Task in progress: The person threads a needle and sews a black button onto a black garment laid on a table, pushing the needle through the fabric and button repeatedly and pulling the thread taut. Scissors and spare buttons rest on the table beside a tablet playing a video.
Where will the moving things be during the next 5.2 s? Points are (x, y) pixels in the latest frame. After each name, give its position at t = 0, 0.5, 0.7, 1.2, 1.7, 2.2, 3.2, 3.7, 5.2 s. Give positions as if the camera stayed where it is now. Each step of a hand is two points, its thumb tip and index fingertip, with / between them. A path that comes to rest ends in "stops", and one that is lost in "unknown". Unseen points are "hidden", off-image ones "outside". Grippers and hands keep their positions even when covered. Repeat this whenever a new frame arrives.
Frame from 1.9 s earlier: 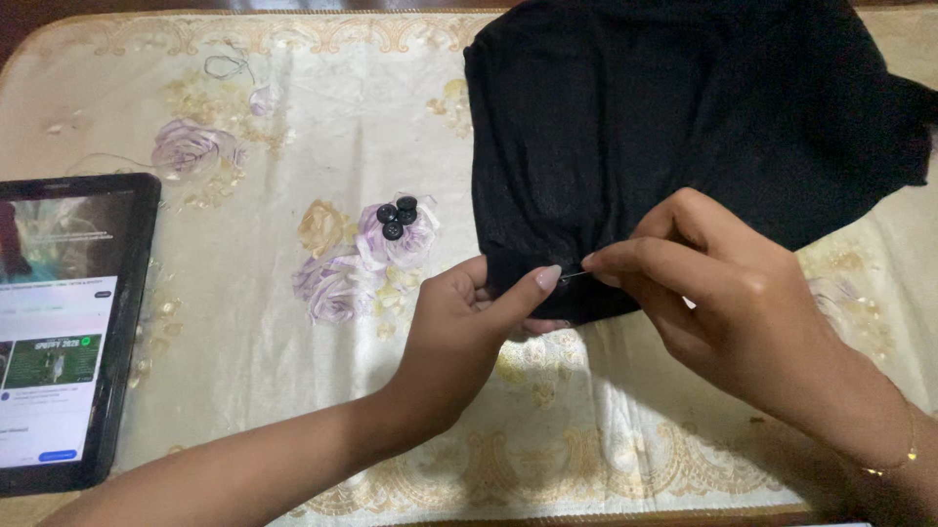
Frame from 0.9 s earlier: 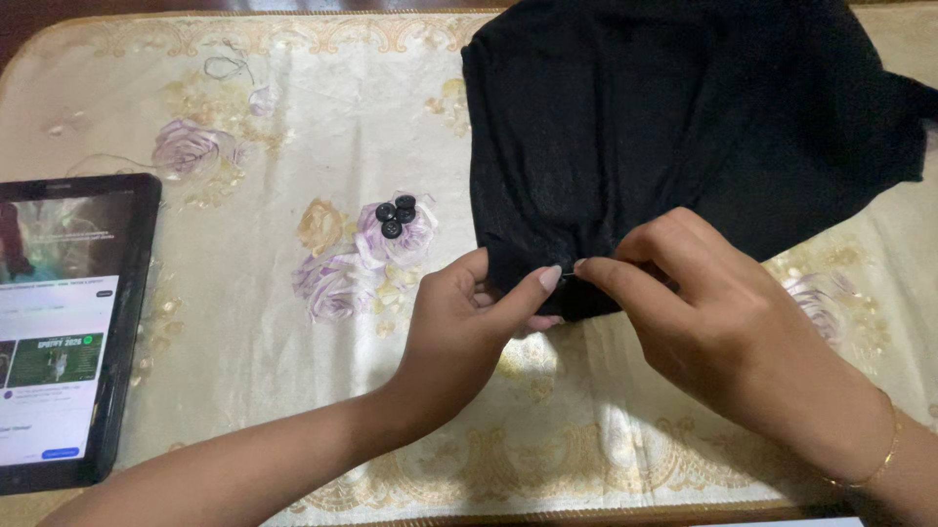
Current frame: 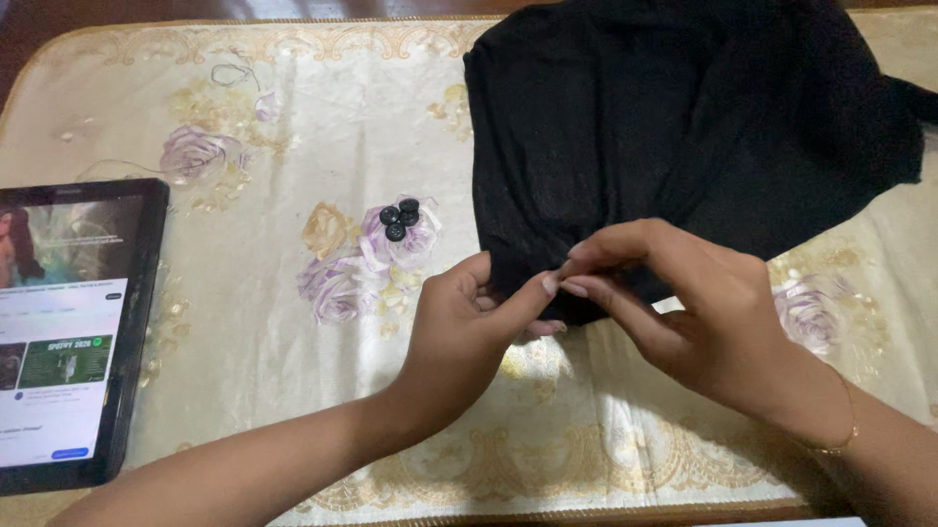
black garment: (667, 135) (664, 136) (665, 136) (669, 138) (681, 149) stops
black button: hidden hidden hidden hidden (557, 270) (568, 279) (565, 277) (564, 277) (567, 295)
left hand: (544, 279)/(552, 280) (544, 281)/(553, 286) (547, 286)/(552, 287) (546, 288)/(552, 284) (541, 277)/(543, 281) (548, 283)/(561, 287) (551, 282)/(560, 284) (548, 288)/(556, 270) (555, 304)/(560, 281)
right hand: (579, 286)/(588, 256) (580, 274)/(586, 260) (580, 275)/(588, 262) (581, 280)/(584, 265) (562, 414)/(527, 401) (592, 290)/(588, 308) (610, 294)/(564, 308) (588, 307)/(583, 313) (591, 287)/(597, 277)

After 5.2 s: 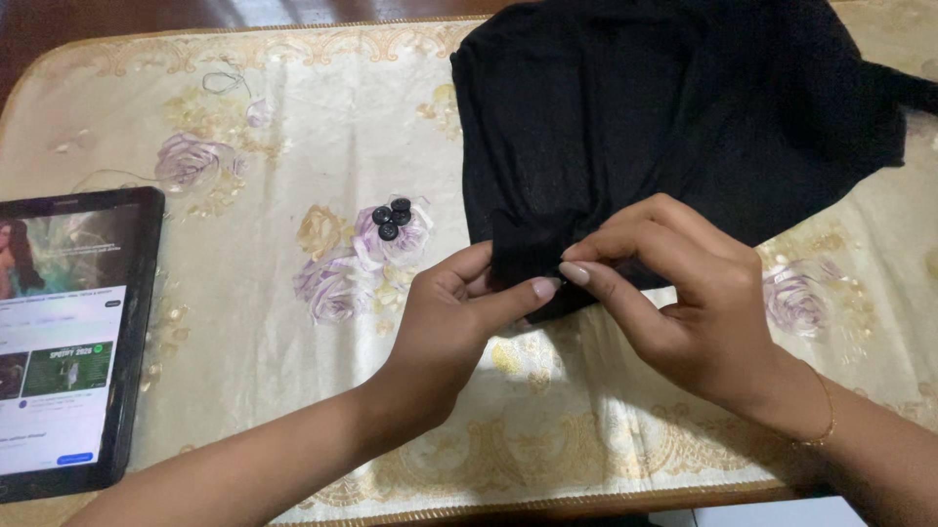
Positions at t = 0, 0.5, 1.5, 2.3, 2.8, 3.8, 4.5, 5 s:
black button: (557, 280) (553, 267) (541, 267) hidden hidden hidden (556, 278) (555, 257)
sewing needle with thread: hidden hidden (537, 254) (537, 261) (535, 258) (568, 305) (718, 330) (631, 319)
left hand: (545, 288)/(550, 267) (538, 277)/(537, 264) (519, 268)/(519, 253) (530, 276)/(523, 265) (527, 276)/(521, 257) (531, 274)/(525, 250) (545, 288)/(534, 256) (535, 266)/(517, 241)
right hand: (579, 270)/(584, 260) (577, 291)/(579, 250) (580, 299)/(571, 267) (574, 281)/(566, 298) (561, 305)/(554, 313) (585, 324)/(577, 327) (843, 340)/(843, 338) (602, 352)/(590, 344)

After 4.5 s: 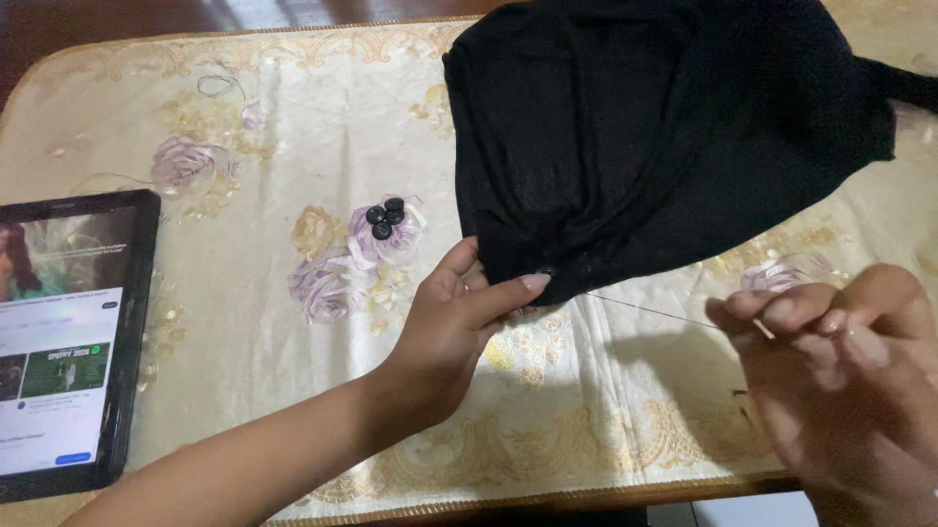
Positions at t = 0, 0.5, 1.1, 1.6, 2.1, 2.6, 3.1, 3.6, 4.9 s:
black button: (544, 274) (542, 252) (542, 244) (530, 231) (534, 237) (526, 229) (534, 241) (534, 237) (540, 248)
sewing needle with thread: (703, 322) (620, 313) (674, 328) (711, 338) (702, 374) (692, 416) (588, 302) (591, 317) (539, 308)
left hand: (533, 283)/(522, 252) (522, 262)/(505, 237) (521, 254)/(503, 236) (512, 242)/(502, 213) (513, 246)/(504, 223) (510, 239)/(501, 211) (516, 249)/(505, 227) (513, 246)/(507, 226) (518, 258)/(488, 226)
right hand: (826, 330)/(826, 328) (592, 346)/(581, 339) (588, 334)/(586, 309) (705, 366)/(714, 366) (579, 328)/(579, 290) (661, 436)/(680, 433) (560, 325)/(548, 322) (567, 366)/(549, 339) (548, 326)/(540, 324)

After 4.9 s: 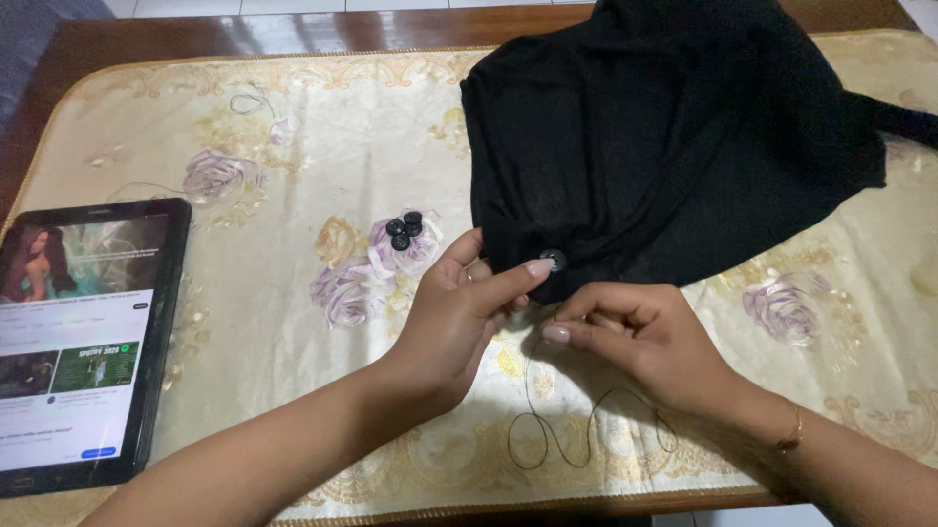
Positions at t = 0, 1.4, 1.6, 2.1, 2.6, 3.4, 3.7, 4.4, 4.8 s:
black button: (553, 259) (564, 272) (566, 275) (571, 281) (574, 285) (560, 273) stops
sewing needle with thread: (551, 316) (553, 330) (555, 331) (560, 336) (563, 338) (560, 270) (568, 279) (654, 215) hidden
left hand: (533, 267)/(503, 238) (548, 278)/(545, 259) (551, 279)/(546, 262) (558, 288)/(551, 274) (564, 293)/(557, 281) (546, 282)/(545, 257) (554, 290)/(550, 263) stops
right hand: (559, 334)/(551, 333) (572, 323)/(568, 321) (574, 324)/(573, 320) (583, 319)/(582, 307) (588, 317)/(585, 302) (601, 311)/(606, 300) (593, 299)/(589, 279) (679, 217)/(651, 193) (598, 290)/(601, 283)

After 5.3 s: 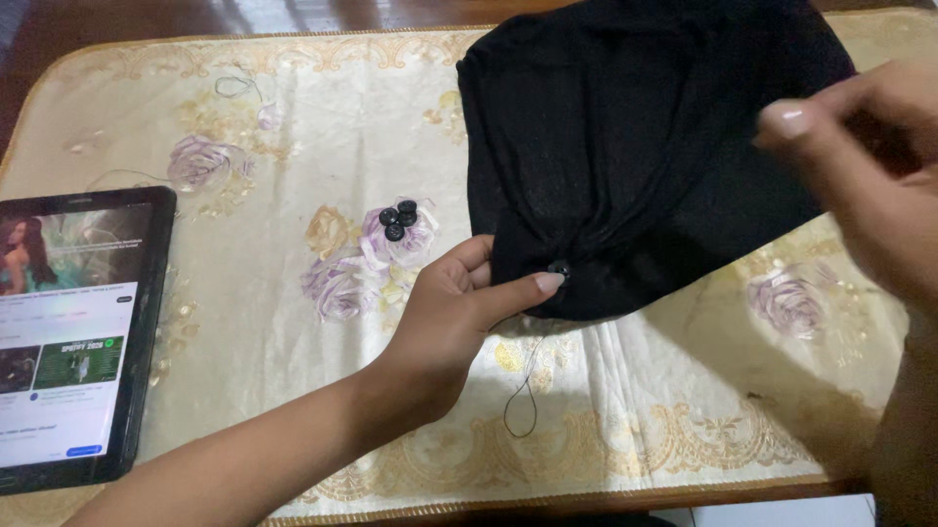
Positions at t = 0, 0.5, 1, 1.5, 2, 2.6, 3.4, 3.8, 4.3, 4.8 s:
sewing needle with thread: hidden hidden (596, 238) (679, 217) hidden hidden (584, 266) (576, 270) (573, 274) hidden
left hand: (549, 283)/(546, 254) (552, 284)/(549, 255) (554, 285)/(552, 256) (552, 285)/(548, 258) (547, 285)/(542, 264) (556, 293)/(553, 268) (556, 289)/(547, 276) (556, 292)/(545, 277) (555, 294)/(544, 282) (552, 297)/(558, 264)
right hand: (780, 118)/(787, 127) (637, 264)/(643, 272) (633, 256)/(639, 242) (700, 213)/(704, 222) (869, 115)/(855, 130) (594, 303)/(588, 276) (643, 275)/(634, 238) (629, 282)/(600, 262) (619, 283)/(599, 266) (617, 294)/(589, 276)

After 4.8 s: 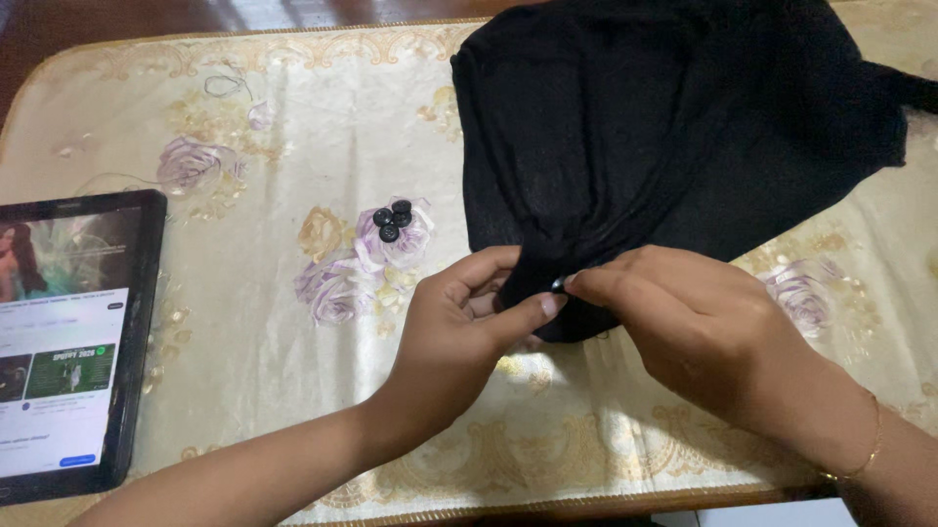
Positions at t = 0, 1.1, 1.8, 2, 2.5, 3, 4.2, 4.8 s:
black garment: (660, 138) (659, 137) (663, 145) (670, 142) (671, 143) (665, 148) (650, 143) (640, 137)
black button: (560, 284) (556, 280) (552, 256) (548, 258) (548, 265) (554, 281) (544, 249) (549, 251)
left hand: (548, 301)/(554, 266) (546, 295)/(551, 264) (534, 272)/(532, 247) (532, 273)/(525, 247) (532, 275)/(525, 256) (540, 292)/(532, 271) (530, 258)/(532, 231) (536, 264)/(535, 234)
right hand: (615, 297)/(585, 279) (582, 293)/(587, 271) (559, 296)/(544, 311) (581, 268)/(565, 295) (559, 303)/(542, 290) (565, 319)/(563, 302) (682, 369)/(672, 356) (801, 382)/(799, 367)

